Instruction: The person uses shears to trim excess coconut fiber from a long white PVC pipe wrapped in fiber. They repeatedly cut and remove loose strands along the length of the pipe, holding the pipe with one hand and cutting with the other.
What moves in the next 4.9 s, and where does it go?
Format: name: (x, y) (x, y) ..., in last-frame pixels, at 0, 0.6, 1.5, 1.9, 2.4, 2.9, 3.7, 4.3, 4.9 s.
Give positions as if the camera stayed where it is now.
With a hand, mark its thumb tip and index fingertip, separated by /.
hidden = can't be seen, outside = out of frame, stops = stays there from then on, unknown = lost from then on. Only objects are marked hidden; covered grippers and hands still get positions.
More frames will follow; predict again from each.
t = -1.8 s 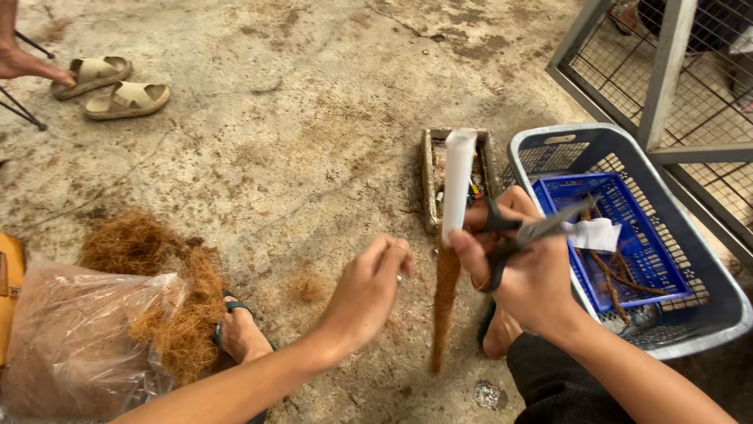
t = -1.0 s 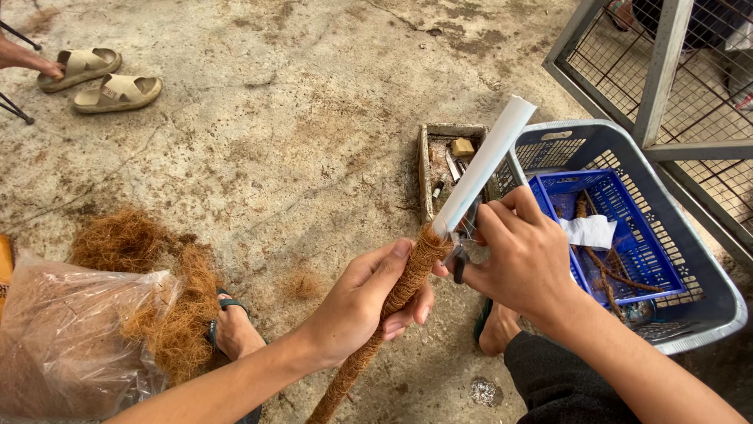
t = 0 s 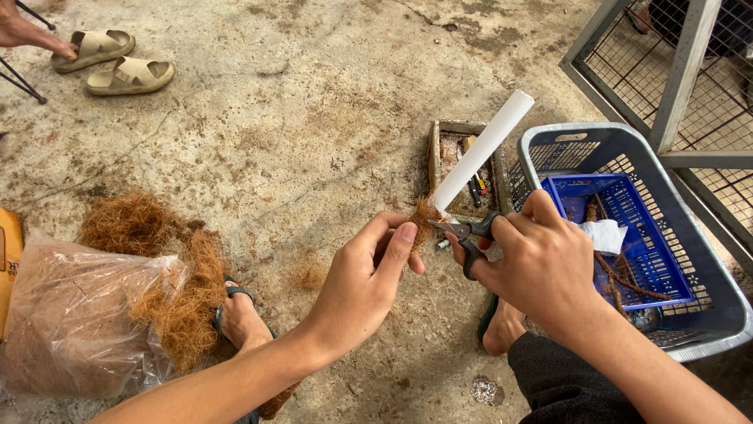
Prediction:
white PVC pipe wrapped in coconut fiber: (386, 265) (385, 275) (385, 269) (387, 271) (384, 274) (386, 277) (385, 276) (375, 278) (374, 267)
left hand: (410, 236)/(424, 244) (411, 236)/(422, 243) (417, 235)/(405, 239) (421, 242)/(402, 243) (418, 244)/(399, 248) (428, 251)/(401, 248) (419, 247)/(407, 229) (419, 251)/(404, 235) (409, 241)/(402, 233)
right hand: (474, 248)/(502, 250) (472, 259)/(506, 252) (469, 265)/(492, 254) (470, 266)/(490, 263) (478, 258)/(510, 255) (454, 268)/(500, 257) (464, 263)/(501, 251) (463, 256)/(518, 249) (461, 266)/(509, 262)

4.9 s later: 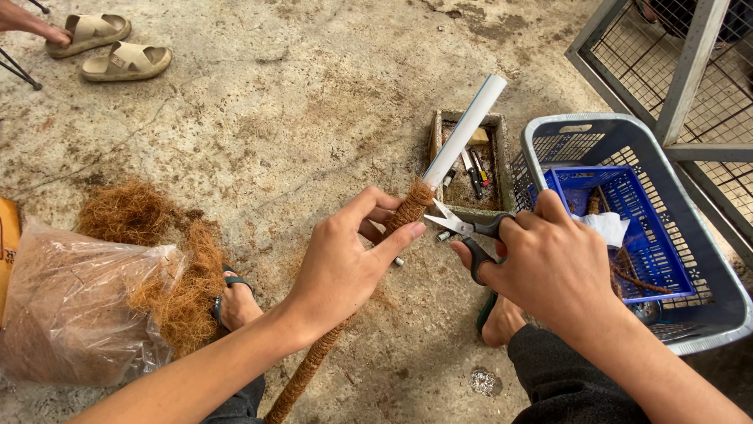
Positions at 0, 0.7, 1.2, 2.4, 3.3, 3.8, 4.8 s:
white PVC pipe wrapped in coconut fiber: (378, 257) (384, 254) (384, 250) (382, 261) (387, 265) (388, 261) (403, 262)
black-handled scissors: (467, 230) (458, 237) (475, 217) (478, 234) (483, 224) (484, 217) (487, 216)
left hand: (415, 231)/(407, 223) (419, 231)/(407, 227) (426, 224)/(414, 216) (433, 246)/(411, 224) (434, 251)/(413, 227) (427, 236)/(415, 228) (434, 241)/(423, 232)
right hand: (466, 257)/(514, 254) (454, 266)/(497, 271) (481, 241)/(504, 245) (484, 264)/(528, 266) (478, 251)/(530, 260) (479, 239)/(532, 240) (476, 232)/(533, 250)

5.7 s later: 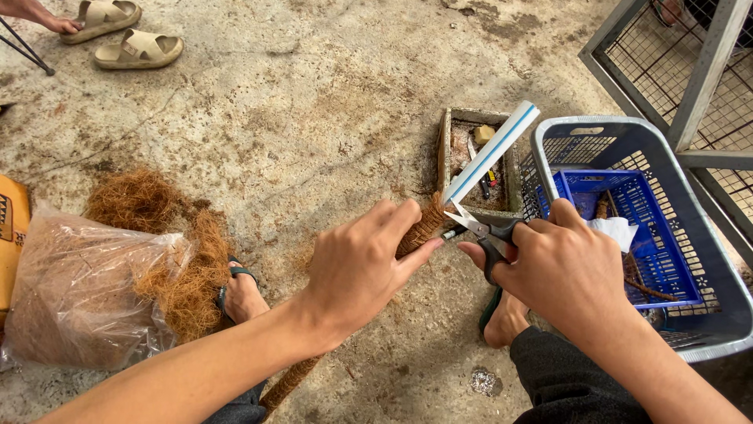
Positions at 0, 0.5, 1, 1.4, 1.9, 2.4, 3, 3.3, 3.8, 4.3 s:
white PVC pipe wrapped in coconut fiber: (392, 260) (392, 261) (418, 261) (413, 254) (405, 262) (395, 267) (393, 272) stops
black-handled scissors: (485, 232) (486, 227) (492, 232) (489, 242) (485, 237) (488, 237) (479, 242) (477, 244) (472, 244) (490, 238)
left hand: (439, 249)/(414, 221) (438, 250)/(418, 216) (452, 255)/(436, 235) (452, 252)/(438, 242) (436, 247)/(418, 254) (442, 250)/(418, 228) (439, 254)/(418, 232) (437, 257)/(411, 238) (439, 256)/(416, 237) (437, 252)/(410, 238)
right hand: (495, 257)/(527, 260) (508, 246)/(536, 254) (484, 260)/(540, 271) (479, 263)/(536, 275) (496, 260)/(534, 270) (507, 263)/(542, 266) (486, 268)/(533, 276) (500, 272)/(527, 270) (473, 273)/(525, 277) (484, 266)/(535, 274)

